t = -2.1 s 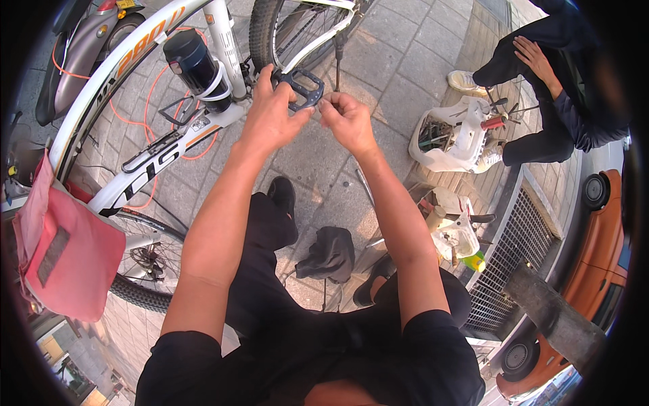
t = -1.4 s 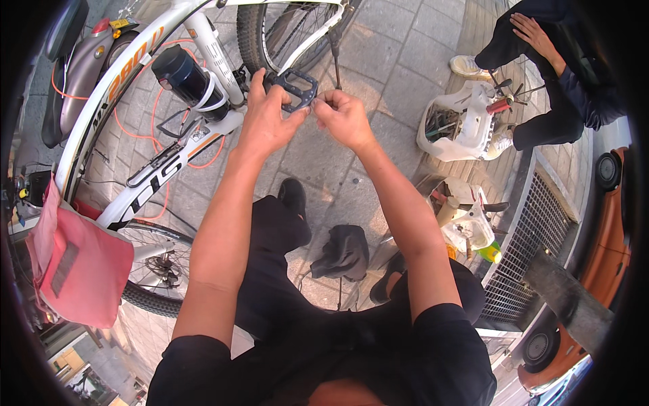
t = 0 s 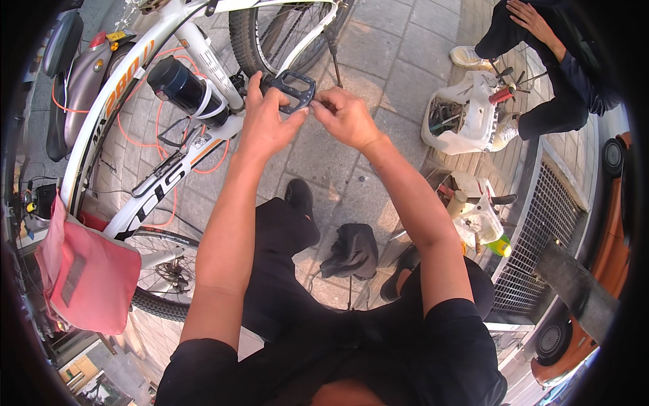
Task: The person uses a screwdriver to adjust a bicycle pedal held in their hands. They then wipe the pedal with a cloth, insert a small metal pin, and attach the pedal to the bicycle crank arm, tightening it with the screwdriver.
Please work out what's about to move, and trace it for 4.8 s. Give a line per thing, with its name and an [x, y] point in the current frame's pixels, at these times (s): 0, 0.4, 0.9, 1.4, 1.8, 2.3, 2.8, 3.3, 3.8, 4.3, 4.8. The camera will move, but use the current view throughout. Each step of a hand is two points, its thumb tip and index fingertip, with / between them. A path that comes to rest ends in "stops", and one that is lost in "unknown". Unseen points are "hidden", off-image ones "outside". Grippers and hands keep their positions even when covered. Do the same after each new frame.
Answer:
black bicycle pedal: [293, 90] [294, 89] [292, 88] [292, 88] [289, 89] [287, 94] [275, 98] [272, 92] [288, 83] [289, 73] [288, 69]
left hand: [303, 113]/[283, 102] [302, 111]/[282, 102] [300, 110]/[280, 98] [301, 111]/[280, 99] [300, 110]/[279, 99] [302, 107]/[279, 92] [300, 103]/[276, 90] [295, 101]/[271, 88] [297, 101]/[274, 89] [294, 89]/[273, 78] [295, 89]/[274, 77]
right hand: [316, 106]/[318, 103] [314, 104]/[312, 109] [313, 106]/[316, 100] [313, 104]/[315, 98] [327, 98]/[325, 108] [378, 197]/[380, 198] [398, 210]/[401, 213] [400, 201]/[405, 207] [391, 205]/[397, 204] [434, 248]/[436, 250] [429, 258]/[434, 260]

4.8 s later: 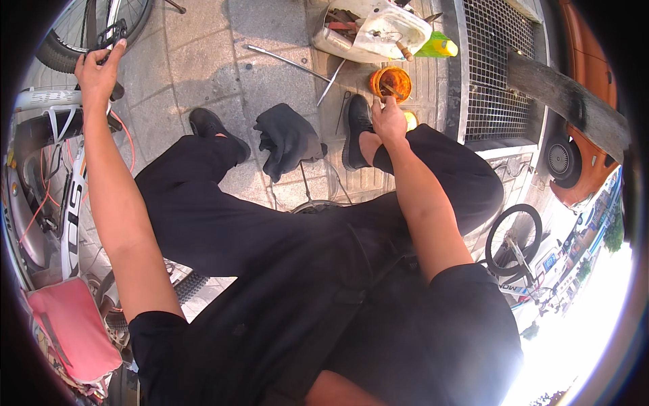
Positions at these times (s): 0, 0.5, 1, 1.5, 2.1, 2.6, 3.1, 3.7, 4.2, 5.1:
black bicycle pedal: [112, 37] [105, 52] [110, 47] [116, 42] [126, 25] [119, 36] stops
green-handled screwdriver: hidden [275, 128] [276, 139] [261, 117] [222, 52] [176, 33] [188, 11] [175, 13] [166, 18] [165, 17]
dark gray cloth: [289, 139] [273, 155] [270, 171] stops
left hand: [123, 44]/[107, 52] [125, 42]/[107, 50] [125, 43]/[109, 51] [129, 46]/[111, 51] [141, 32]/[123, 35] [136, 43]/[118, 51] stops
right hand: [372, 103]/[381, 103] [268, 183]/[273, 176] [277, 138]/[289, 137] [263, 127]/[274, 119] [234, 61]/[252, 47] [193, 37]/[206, 23] [202, 16]/[217, 6] [188, 15]/[205, 11] [177, 19]/[194, 16] [175, 15]/[194, 17]

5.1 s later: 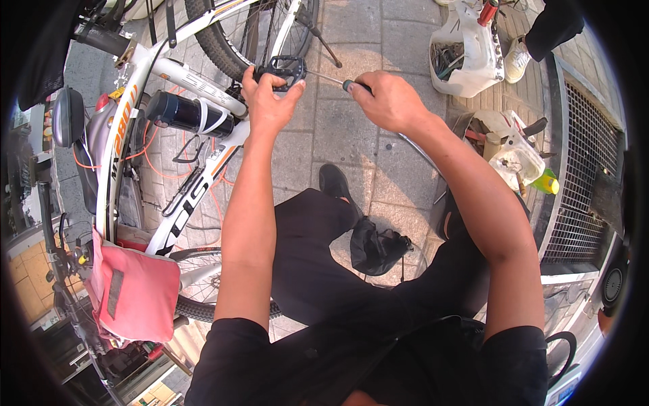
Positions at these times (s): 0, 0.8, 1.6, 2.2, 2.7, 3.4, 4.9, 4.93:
right hand: [354, 87]/[365, 93] [351, 88]/[362, 112] [353, 88]/[366, 94] [351, 90]/[367, 109] [350, 90]/[364, 98] [350, 90]/[362, 92] stops

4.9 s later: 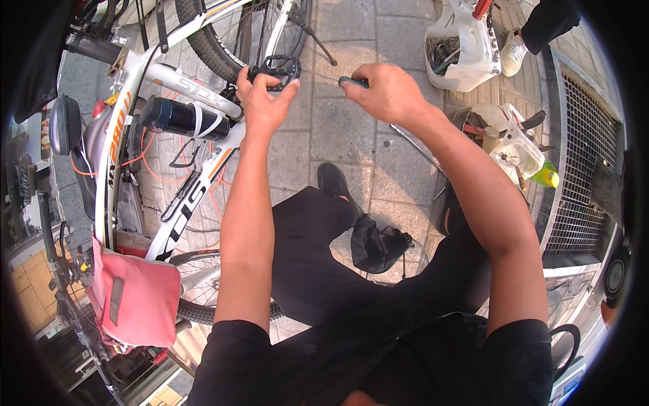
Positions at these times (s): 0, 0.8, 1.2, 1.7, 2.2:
right hand: [348, 87]/[362, 87] [358, 83]/[359, 74] [354, 82]/[356, 85] [353, 92]/[358, 84] [352, 87]/[359, 90]

